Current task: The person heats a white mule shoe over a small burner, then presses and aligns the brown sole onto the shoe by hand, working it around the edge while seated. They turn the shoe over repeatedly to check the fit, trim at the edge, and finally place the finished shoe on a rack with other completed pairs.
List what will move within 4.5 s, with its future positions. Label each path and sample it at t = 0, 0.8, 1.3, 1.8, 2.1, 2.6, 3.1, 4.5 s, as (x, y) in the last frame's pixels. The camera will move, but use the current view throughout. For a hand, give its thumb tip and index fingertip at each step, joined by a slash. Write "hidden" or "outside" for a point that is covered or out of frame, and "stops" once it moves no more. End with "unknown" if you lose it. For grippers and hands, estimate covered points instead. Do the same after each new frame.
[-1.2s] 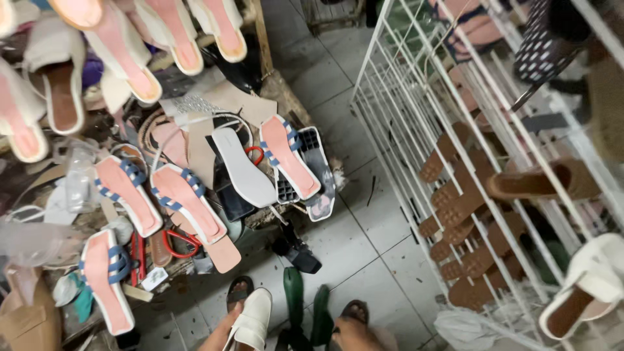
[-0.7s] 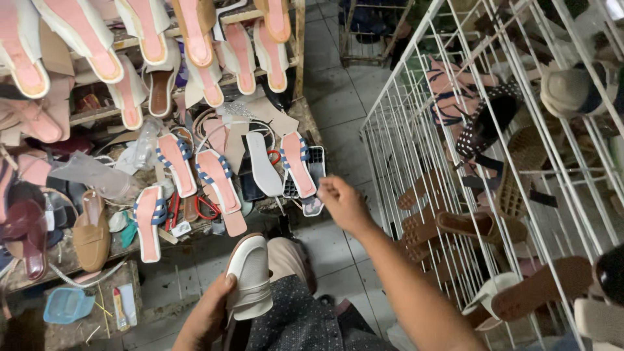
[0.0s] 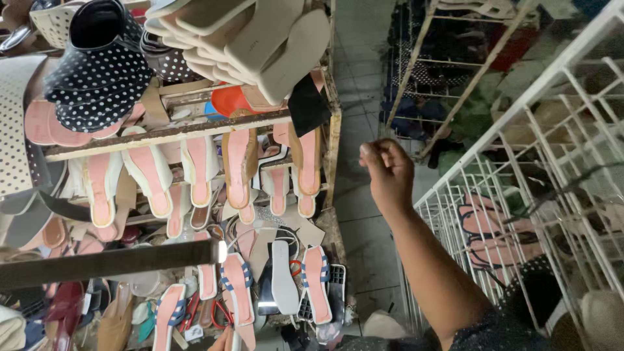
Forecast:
white mule shoe: (234, 343) (308, 310) outside outside (199, 310) outside outside outside
left hand: (252, 334)/(234, 305) (308, 308)/(275, 302) outside outside outside outside outside outside
right hand: (366, 150)/(365, 154) (337, 103)/(342, 106) (309, 247)/(295, 245) outside (205, 313)/(211, 299) (218, 344)/(206, 333) outside outside

